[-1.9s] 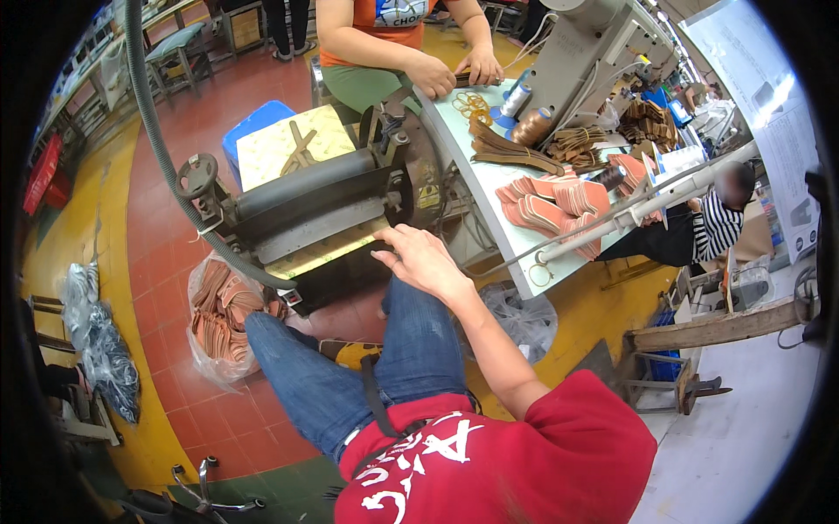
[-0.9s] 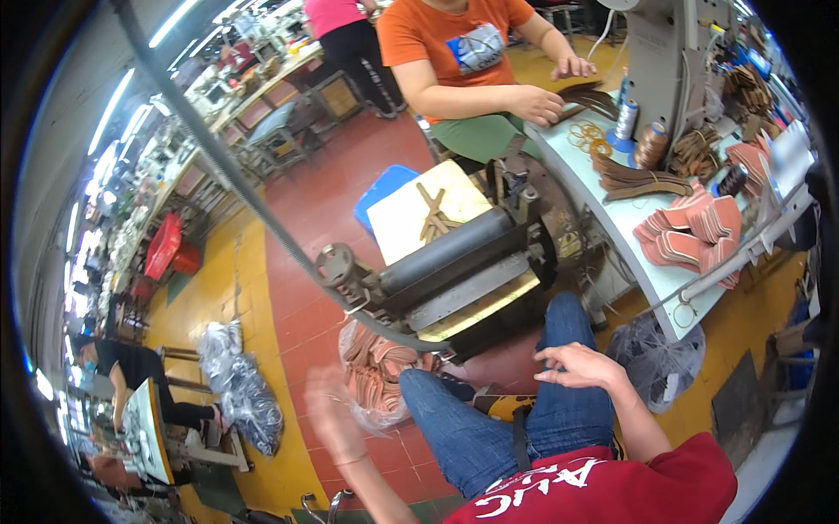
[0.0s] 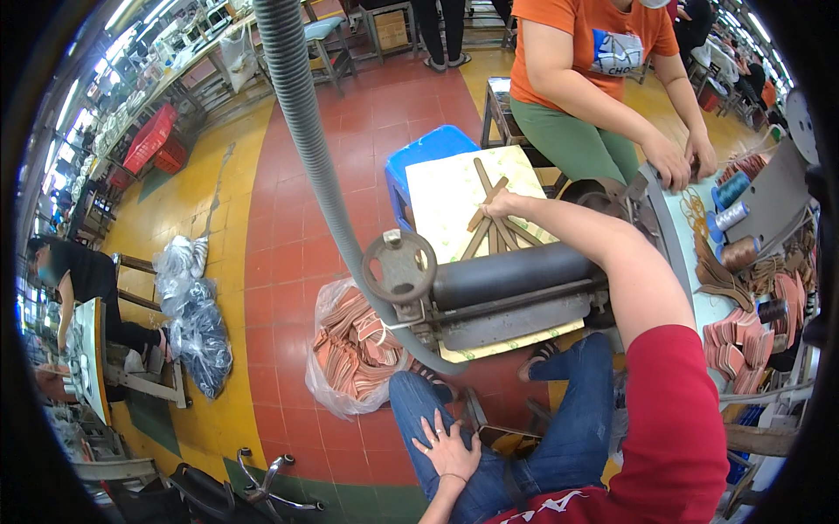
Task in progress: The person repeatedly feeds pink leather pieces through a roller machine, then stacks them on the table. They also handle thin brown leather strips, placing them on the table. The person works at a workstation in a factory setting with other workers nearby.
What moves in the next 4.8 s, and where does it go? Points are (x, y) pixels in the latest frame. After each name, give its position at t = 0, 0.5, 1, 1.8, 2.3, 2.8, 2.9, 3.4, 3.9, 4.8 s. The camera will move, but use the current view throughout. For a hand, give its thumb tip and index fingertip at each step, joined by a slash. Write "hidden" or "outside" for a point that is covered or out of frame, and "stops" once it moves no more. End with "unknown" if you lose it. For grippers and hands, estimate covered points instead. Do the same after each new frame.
bunch of thin brown leather strips: (494, 216) (497, 221) (511, 216) (497, 191) (558, 338) (567, 440) (567, 444) (537, 448) (537, 428) (544, 464)
left hand: (477, 438)/(459, 425) (478, 437)/(462, 428) (478, 438)/(463, 428) (476, 435)/(463, 425) (544, 411)/(506, 349) (586, 478)/(594, 462) (580, 473)/(591, 456) (535, 415)/(557, 406) (542, 410)/(560, 399) (559, 443)/(572, 423)
right hand: (474, 212)/(498, 193) (481, 224)/(509, 182) (496, 227)/(521, 188) (477, 181)/(480, 179) (562, 325)/(539, 305) (590, 410)/(574, 395) (606, 395)/(596, 379) (667, 394)/(658, 371) (618, 406)/(618, 393) (608, 427)/(601, 411)

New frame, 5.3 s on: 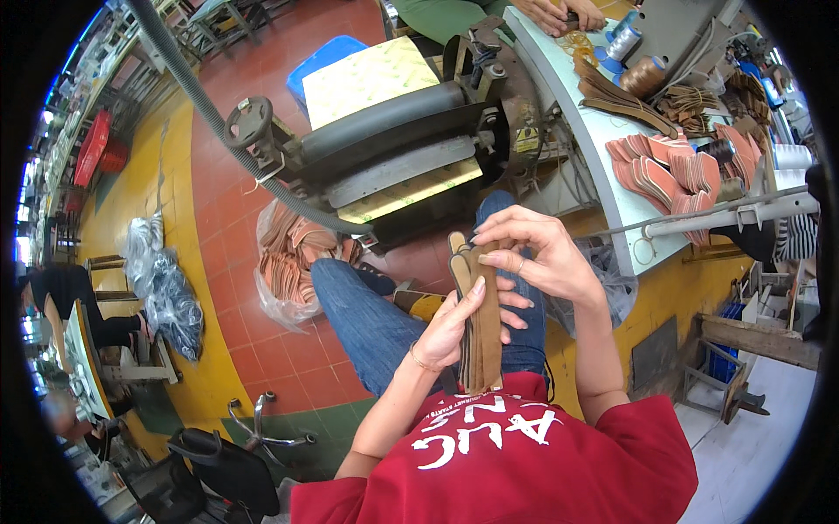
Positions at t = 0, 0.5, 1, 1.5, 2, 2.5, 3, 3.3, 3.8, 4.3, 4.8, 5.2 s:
bunch of thin brown leather strips: (477, 314) (456, 307) (463, 300) (483, 349) (487, 328) (514, 294) (554, 47) (561, 48) (560, 49) outside (574, 20) (574, 20)
loose stack of pink leather pieces: (648, 174) (648, 174) (648, 174) (648, 174) (648, 174) (648, 174) (648, 174) (648, 174) (648, 174) (648, 174) (648, 174) (665, 189)
banded stack of pink leather pieces: (696, 174) (696, 174) (696, 174) (696, 174) (696, 174) (696, 174) (696, 174) (696, 174) (696, 174) (696, 174) (693, 173) (712, 195)
left hand: (475, 279)/(514, 286) (483, 293)/(489, 273) (452, 271)/(499, 276) (508, 335)/(503, 329) (506, 328)/(501, 327) (523, 290)/(514, 291) (577, 10)/(573, 24) (578, 11)/(569, 26) (571, 6)/(563, 20) outside (556, 151)/(555, 145) (662, 188)/(674, 163)
right hand: (490, 258)/(481, 242) (506, 270)/(496, 235) (516, 323)/(495, 279) (468, 304)/(455, 283) (473, 294)/(470, 263) (515, 256)/(518, 217) (620, 273)/(618, 258) (623, 284)/(620, 271) (632, 280)/(625, 270) (665, 255)/(695, 245) (667, 229)/(700, 214) (697, 219)/(717, 222)

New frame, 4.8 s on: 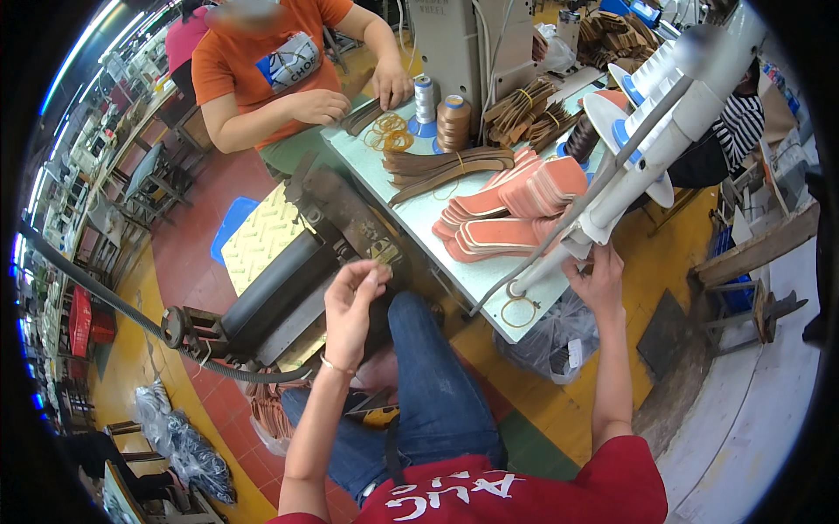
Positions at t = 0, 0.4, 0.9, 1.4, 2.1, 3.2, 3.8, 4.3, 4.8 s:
loose stack of pink leather pieces: (496, 237) (526, 227) (510, 232) (472, 228) hidden (464, 194) (482, 182) (483, 185) (452, 135)
banded stack of pink leather pieces: (548, 190) (579, 200) (548, 192) (552, 234) (555, 229) (543, 229) stops
left hand: (376, 270)/(381, 260) (515, 232)/(521, 194) (512, 242)/(517, 215) (555, 191)/(550, 165) (559, 211)/(548, 163) (544, 181)/(547, 148) (527, 180)/(530, 151) (527, 203)/(539, 175) (471, 142)/(466, 119)
right hand: (559, 258)/(586, 223) (575, 237)/(613, 215) (558, 255)/(587, 233) (573, 247)/(576, 223) (563, 274)/(581, 267) (525, 279)/(539, 273) (527, 266)/(540, 258) (554, 277)/(570, 265) (552, 265)/(573, 241)

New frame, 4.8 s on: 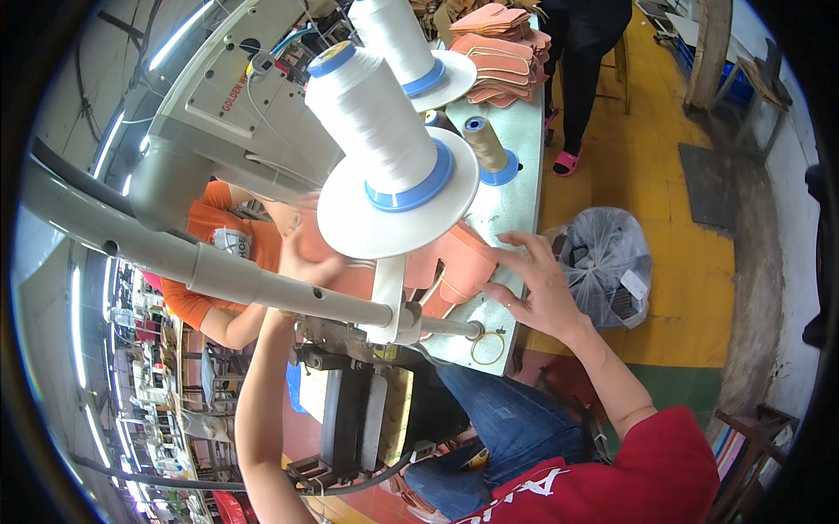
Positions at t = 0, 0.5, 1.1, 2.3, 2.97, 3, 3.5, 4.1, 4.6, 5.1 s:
loose stack of pink leather pieces: (334, 255) (356, 346) (412, 345) (437, 497) (420, 501) (426, 496) (430, 490) (428, 494) (435, 486) (416, 482)
banded stack of pink leather pieces: (463, 262) (460, 253) (448, 251) stops
notched pink leather piece: hidden hidden (576, 240) (394, 515) (406, 497) (411, 494) (415, 487) (388, 436) (356, 426) (326, 415)
left hand: (346, 253)/(336, 231) (348, 365)/(338, 331) (406, 362)/(399, 299) (447, 502)/(420, 493) (387, 508)/(390, 471) (392, 508)/(398, 469) (425, 496)/(408, 480) (417, 510)/(415, 489) (422, 504)/(424, 482) (420, 496)/(417, 474)
right hand: (492, 286)/(494, 250) (460, 259)/(475, 227) (618, 187)/(620, 182) (450, 502)/(407, 480) (417, 490)/(415, 459) (422, 485)/(422, 456) (435, 458)/(430, 445) (393, 414)/(395, 411) (411, 426)/(414, 413) (410, 467)/(399, 460)

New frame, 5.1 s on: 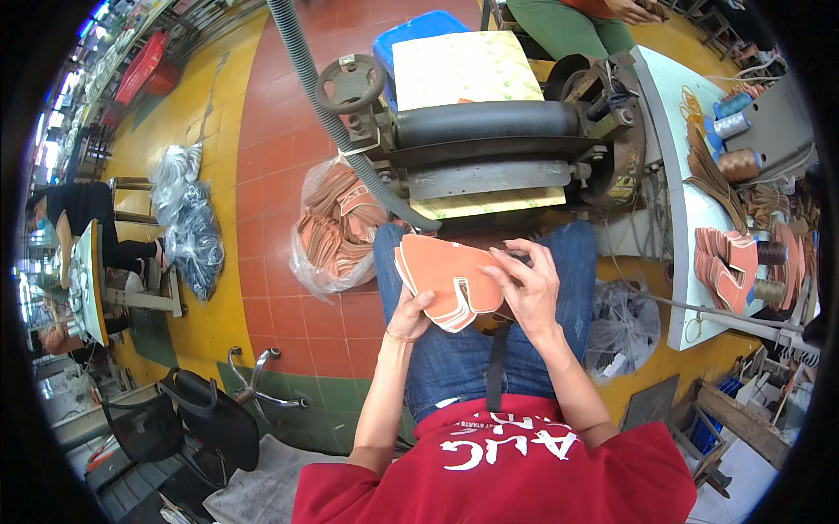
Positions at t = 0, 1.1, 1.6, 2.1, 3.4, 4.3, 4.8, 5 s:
loose stack of pink leather pieces: (450, 278) (460, 297) (448, 279) (434, 278) hidden (455, 293) (469, 273) (470, 260)
notched pink leather piece: hidden (459, 281) (471, 293) (503, 179) (490, 189) (488, 89) stops
left hand: (430, 294)/(428, 255) (439, 280)/(465, 266) (440, 282)/(452, 264) (410, 282)/(419, 263) unknown
right hand: (490, 270)/(497, 251) (469, 306)/(466, 291) (489, 284)/(489, 261) (530, 183)/(531, 180) (535, 186)/(533, 183) (493, 219)/(489, 212) (494, 284)/(498, 253) (494, 276)/(500, 243)

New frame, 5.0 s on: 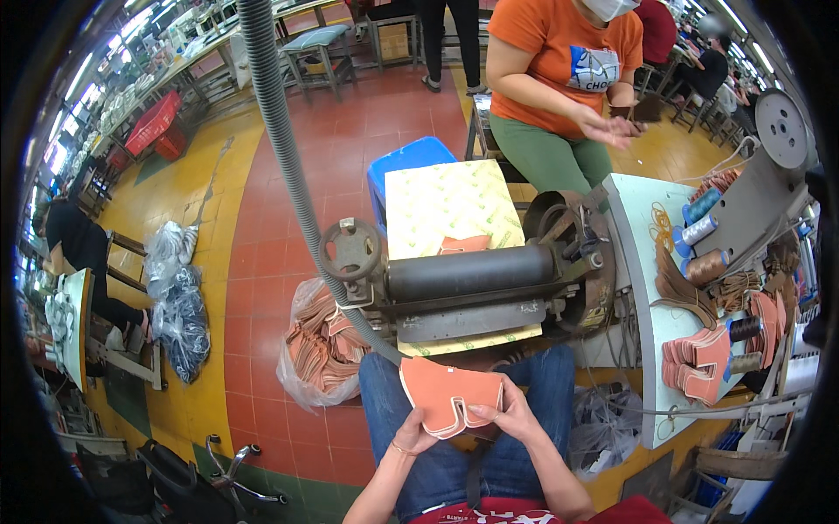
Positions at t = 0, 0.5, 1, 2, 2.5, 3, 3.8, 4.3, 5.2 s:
loose stack of pink leather pieces: (452, 394) (447, 389) (419, 376) (445, 383) (436, 387) (443, 390) (457, 402) (461, 392) (444, 402)
notched pink leather piece: hidden (457, 383) (473, 360) (455, 243) stops
notched pink leather piece: hidden hidden hidden (448, 378) (445, 386) (448, 389) (460, 400) (466, 399) (468, 247)
left hand: (415, 411)/(443, 388) (421, 402)/(440, 383) (408, 379)/(430, 366) unknown
right hand: (474, 408)/(480, 377) (480, 385)/(486, 368) (507, 363)/(506, 363) (471, 393)/(489, 363) (468, 392)/(482, 385) (467, 389)/(472, 370) (477, 408)/(494, 394) (493, 408)/(496, 395) (499, 385)/(506, 368)

